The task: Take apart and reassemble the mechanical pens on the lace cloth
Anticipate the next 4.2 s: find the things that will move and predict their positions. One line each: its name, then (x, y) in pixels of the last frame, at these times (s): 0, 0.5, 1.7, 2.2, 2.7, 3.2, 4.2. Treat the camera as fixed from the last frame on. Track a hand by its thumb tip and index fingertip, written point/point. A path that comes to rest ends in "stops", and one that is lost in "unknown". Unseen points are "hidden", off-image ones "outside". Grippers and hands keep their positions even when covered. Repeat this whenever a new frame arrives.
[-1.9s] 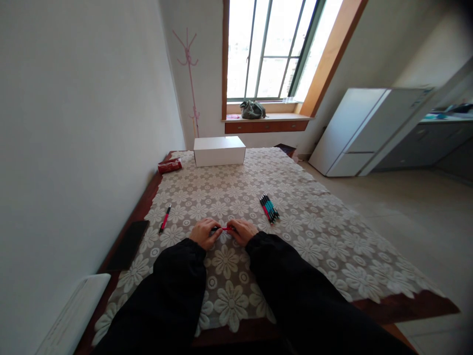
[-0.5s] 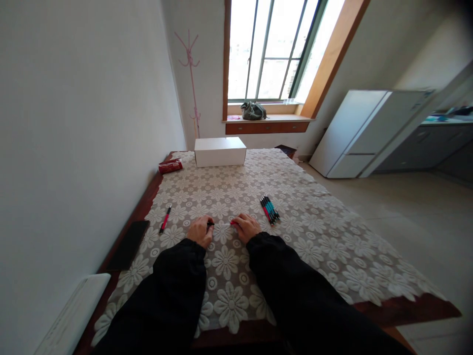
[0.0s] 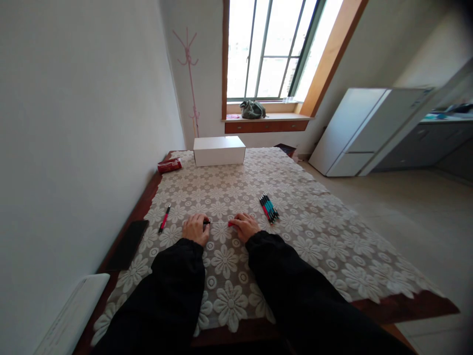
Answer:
left hand: (208, 226)/(208, 223) (210, 226)/(210, 223) (211, 225)/(211, 224) (211, 226)/(212, 224) (214, 227)/(215, 226) (209, 226)/(210, 223) (219, 229)/(220, 227)

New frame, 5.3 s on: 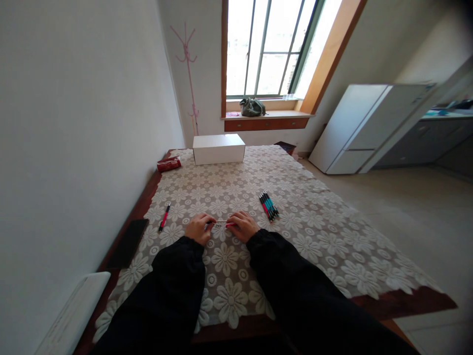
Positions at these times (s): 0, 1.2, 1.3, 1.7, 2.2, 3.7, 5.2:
right hand: (228, 228)/(227, 225) (228, 227)/(227, 224) (228, 226)/(227, 224) (233, 221)/(231, 221) (232, 224)/(230, 223) (230, 228)/(229, 228) (237, 220)/(235, 220)

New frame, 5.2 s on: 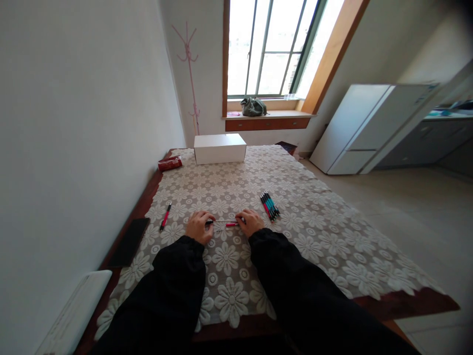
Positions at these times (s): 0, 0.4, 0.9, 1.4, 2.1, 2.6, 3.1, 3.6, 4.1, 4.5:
left hand: (211, 226)/(215, 223) (218, 233)/(218, 230) (218, 230)/(218, 229) (212, 224)/(213, 224) (212, 224)/(213, 224) (213, 224)/(214, 224) (216, 224)/(217, 225) (208, 225)/(211, 220) stops

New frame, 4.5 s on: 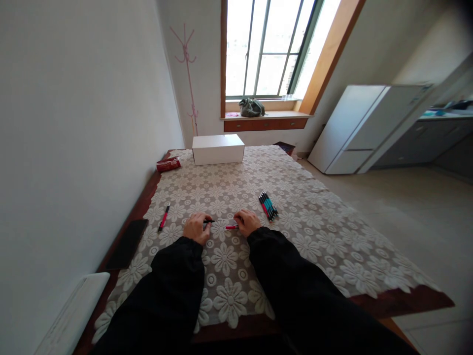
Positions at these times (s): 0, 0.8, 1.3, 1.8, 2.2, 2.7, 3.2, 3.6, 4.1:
left hand: (209, 224)/(211, 221) (210, 225)/(213, 221) (210, 225)/(213, 221) (214, 226)/(216, 223) (216, 227)/(219, 224) (216, 228)/(218, 224) (216, 227)/(220, 223) (218, 228)/(222, 224) (220, 230)/(222, 227)
right hand: (236, 219)/(234, 220) (236, 218)/(234, 220) (236, 219)/(234, 220) (233, 221)/(231, 222) (230, 223)/(227, 225) stops

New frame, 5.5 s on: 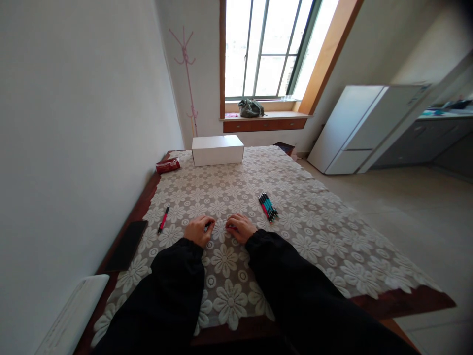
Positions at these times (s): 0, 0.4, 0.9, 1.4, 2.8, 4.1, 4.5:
red pen barrel: (229, 229) (229, 227) (230, 228) (227, 229) (226, 229) (233, 216) (233, 218)
left hand: (214, 225)/(215, 224) (212, 225)/(214, 224) (210, 223)/(215, 216) (222, 232)/(221, 230) (221, 229)/(221, 229) (212, 222)/(215, 223) (213, 222)/(216, 222)
right hand: (227, 231)/(227, 230) (228, 229)/(226, 229) (227, 231)/(227, 230) (224, 231)/(225, 230) (226, 233)/(223, 229) (236, 215)/(235, 213) (235, 216)/(234, 214)

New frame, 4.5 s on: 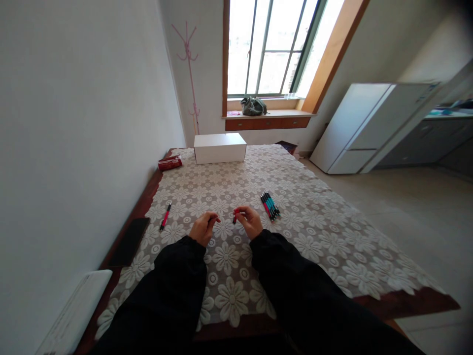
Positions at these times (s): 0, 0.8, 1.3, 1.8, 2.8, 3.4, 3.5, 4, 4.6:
red pen barrel: (235, 216) (232, 218) (233, 216) (237, 221) (236, 222) (235, 227) (236, 226) (236, 215) (236, 214)

